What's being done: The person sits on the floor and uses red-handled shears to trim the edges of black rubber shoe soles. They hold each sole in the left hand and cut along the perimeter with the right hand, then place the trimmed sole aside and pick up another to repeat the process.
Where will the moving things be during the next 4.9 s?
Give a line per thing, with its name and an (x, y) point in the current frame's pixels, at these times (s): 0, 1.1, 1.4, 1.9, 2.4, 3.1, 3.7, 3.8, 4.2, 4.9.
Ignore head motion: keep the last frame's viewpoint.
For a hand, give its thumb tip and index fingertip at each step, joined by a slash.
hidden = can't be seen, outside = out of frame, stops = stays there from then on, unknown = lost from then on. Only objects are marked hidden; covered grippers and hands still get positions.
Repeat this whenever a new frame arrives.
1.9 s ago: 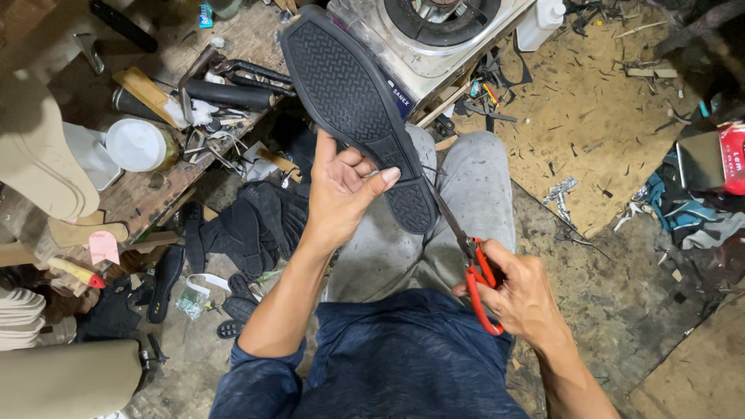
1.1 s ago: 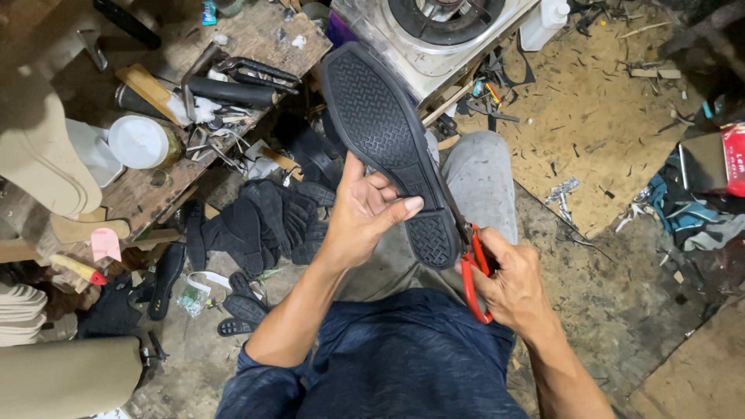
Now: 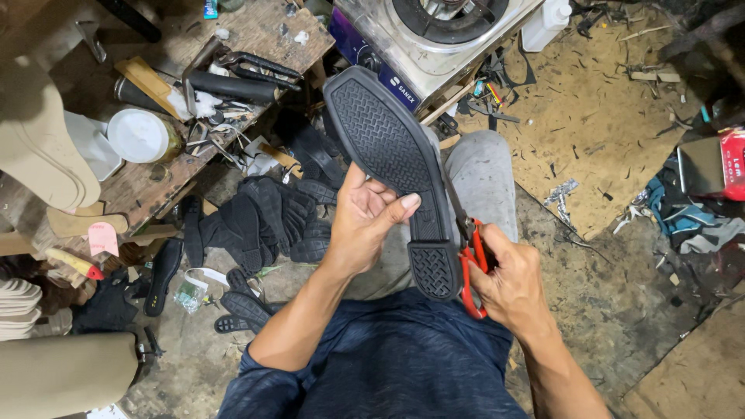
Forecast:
red-handled shears: (464, 233) (460, 220) (462, 227) (459, 218) (472, 223) (482, 220) (491, 223) (487, 226) (517, 195) (452, 207)
black rubber shoe sole: (398, 175) (398, 180) (392, 178) (406, 195) (397, 192) (399, 204) (393, 209) (393, 210) (357, 121) (362, 155)
left hand: (413, 199)/(395, 148) (400, 177)/(384, 129) (384, 168)/(385, 134) (399, 177)/(400, 152) (394, 182)/(399, 152) (401, 204)/(410, 175) (397, 210)/(409, 182) (396, 210)/(408, 183) (329, 106)/(314, 98) (393, 172)/(389, 148)
right hand: (460, 254)/(480, 247) (434, 259)/(476, 226) (443, 262)/(473, 243) (438, 253)/(471, 227) (453, 257)/(483, 235) (471, 271)/(505, 229) (484, 266)/(512, 233) (480, 270)/(511, 240) (497, 216)/(511, 214) (421, 241)/(463, 203)

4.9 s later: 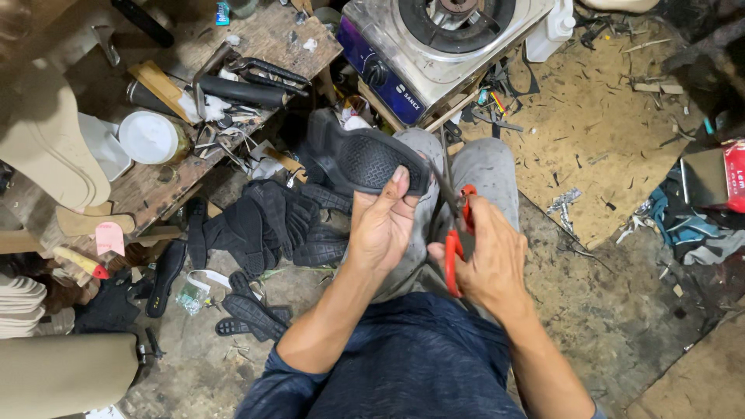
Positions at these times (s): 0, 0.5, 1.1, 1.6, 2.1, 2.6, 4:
red-handled shears: (455, 213) (443, 208) (465, 213) (454, 223) (455, 228) (463, 228) (462, 239)
black rubber shoe sole: (367, 161) (379, 169) (365, 145) (363, 141) (365, 145) (370, 145) (350, 134)
left hand: (397, 178)/(394, 154) (399, 183)/(392, 160) (392, 172)/(380, 136) (394, 175)/(382, 137) (394, 182)/(385, 143) (400, 186)/(383, 143) (375, 161)/(348, 121)
right hand: (423, 247)/(466, 209) (414, 244)/(455, 202) (442, 245)/(473, 230) (429, 260)/(464, 233) (436, 266)/(463, 238) (455, 250)/(470, 245) (447, 272)/(478, 259)

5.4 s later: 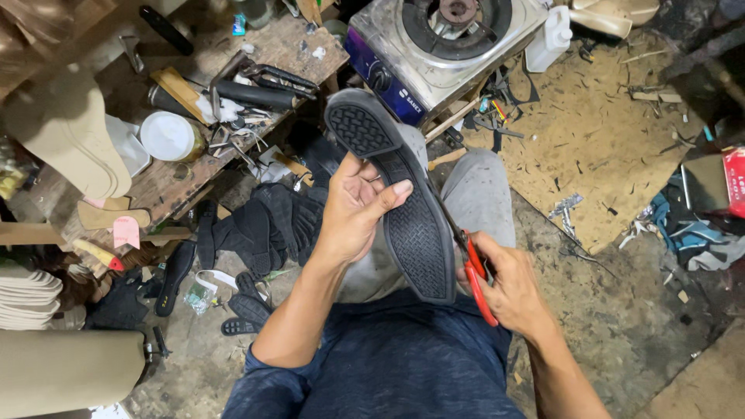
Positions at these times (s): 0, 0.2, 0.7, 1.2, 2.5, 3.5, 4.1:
red-handled shears: (463, 242) (469, 243) (474, 225) (460, 201) (483, 224) (464, 214) (451, 212)
black rubber shoe sole: (402, 198) (416, 204) (413, 203) (419, 212) (396, 179) (360, 140) (366, 136)
left hand: (402, 189)/(390, 143) (419, 200)/(407, 150) (390, 177)/(386, 149) (413, 189)/(416, 163) (381, 181)/(411, 144) (385, 167)/(362, 136) (397, 172)/(371, 132)
right hand: (462, 268)/(469, 258) (462, 258)/(482, 252) (463, 248)/(474, 242) (434, 244)/(476, 195) (476, 265)/(505, 226) (436, 255)/(477, 209) (427, 254)/(469, 224)

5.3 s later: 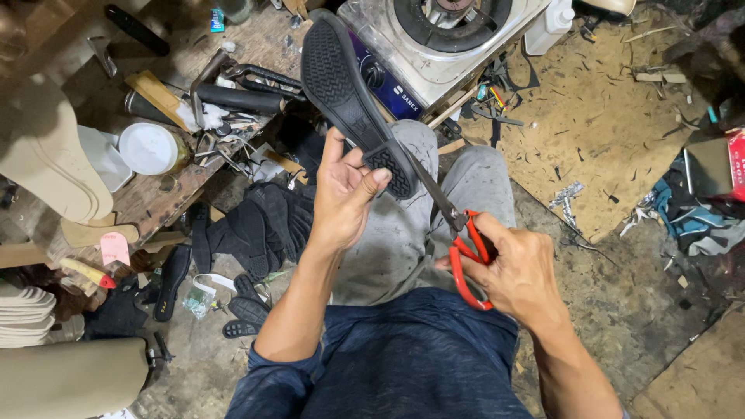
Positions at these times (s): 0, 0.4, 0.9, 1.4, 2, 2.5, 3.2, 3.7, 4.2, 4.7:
red-handled shears: (459, 222) (458, 221) (476, 206) (471, 218) (469, 224) (473, 230) (499, 213) (493, 220) (482, 242) (490, 222)
black rubber shoe sole: (354, 107) (359, 113) (374, 137) (362, 159) (388, 166) (390, 168) (380, 174) (395, 161) (406, 181) (404, 179)
left hand: (388, 170)/(361, 121) (391, 173)/(365, 122) (381, 170)/(384, 138) (366, 154)/(389, 147) (370, 155)/(411, 149) (372, 154)/(423, 152) (410, 210)/(431, 145) (393, 152)/(380, 118) (382, 146)/(391, 142) (396, 170)/(404, 141)
right hand: (439, 260)/(474, 241) (444, 258)/(476, 234) (459, 236)/(472, 239) (453, 247)/(490, 217) (459, 251)/(490, 229) (461, 263)/(495, 240) (478, 234)/(482, 228) (451, 244)/(469, 232) (445, 273)/(460, 260) (465, 244)/(496, 230)

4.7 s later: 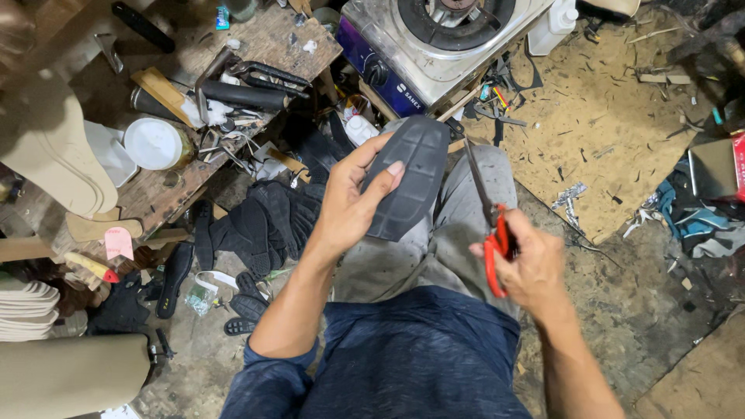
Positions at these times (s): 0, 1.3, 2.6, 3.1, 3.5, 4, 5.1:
red-handled shears: (492, 221) (510, 210) (507, 194) (514, 214) (509, 222) (512, 206) (569, 223)
black rubber shoe sole: (407, 177) (390, 213) (417, 138) (445, 189) (438, 197) (422, 201) hidden
left hand: (399, 167)/(407, 138) (391, 202)/(416, 169) (427, 198)/(410, 136) (432, 182)/(426, 151) (422, 166)/(423, 148) (432, 187)/(434, 182) (328, 152)/(310, 154)
right hand: (467, 243)/(498, 229) (502, 244)/(549, 217) (486, 212)/(480, 215) (471, 245)/(485, 231) (472, 250)/(485, 240) (491, 236)/(538, 212) (567, 227)/(548, 242)

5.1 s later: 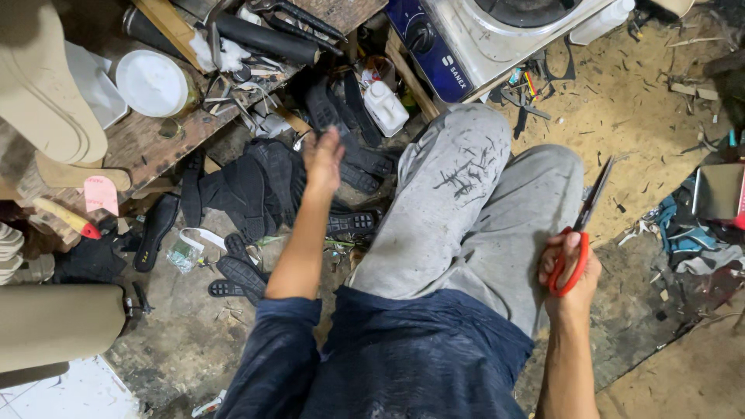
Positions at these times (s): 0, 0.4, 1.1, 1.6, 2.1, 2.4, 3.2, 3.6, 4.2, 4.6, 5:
red-handled shears: (579, 228) (612, 269) (640, 306) (624, 289) (607, 268) (589, 265) (522, 223) (518, 224) (485, 225) stops
bunch of black rubber soles: (359, 170) (359, 170) (359, 178) (366, 194) (361, 156) (492, 199) (549, 199) stops
black rubber shoe sole: hidden hidden hidden hidden hidden hidden (433, 151) (417, 140) (436, 187) (431, 186) (434, 174)
left hand: (341, 116)/(318, 114) (379, 157)/(356, 170) (348, 155)/(348, 181) (363, 175)/(363, 188) (338, 208)/(343, 167) (451, 191)/(468, 123) (454, 174)/(454, 126) (408, 136)/(403, 95) (425, 145)/(417, 113) (425, 149)/(420, 115) (430, 159)/(428, 120)
right hand: (576, 232)/(552, 243) (631, 276)/(585, 277) (665, 321)/(605, 316) (642, 304)/(591, 304) (617, 287)/(568, 279) (594, 284)/(549, 270) (462, 245)/(479, 231) (480, 243)/(497, 232) (467, 254)/(485, 233) (471, 254)/(492, 243) (466, 253)/(492, 237)

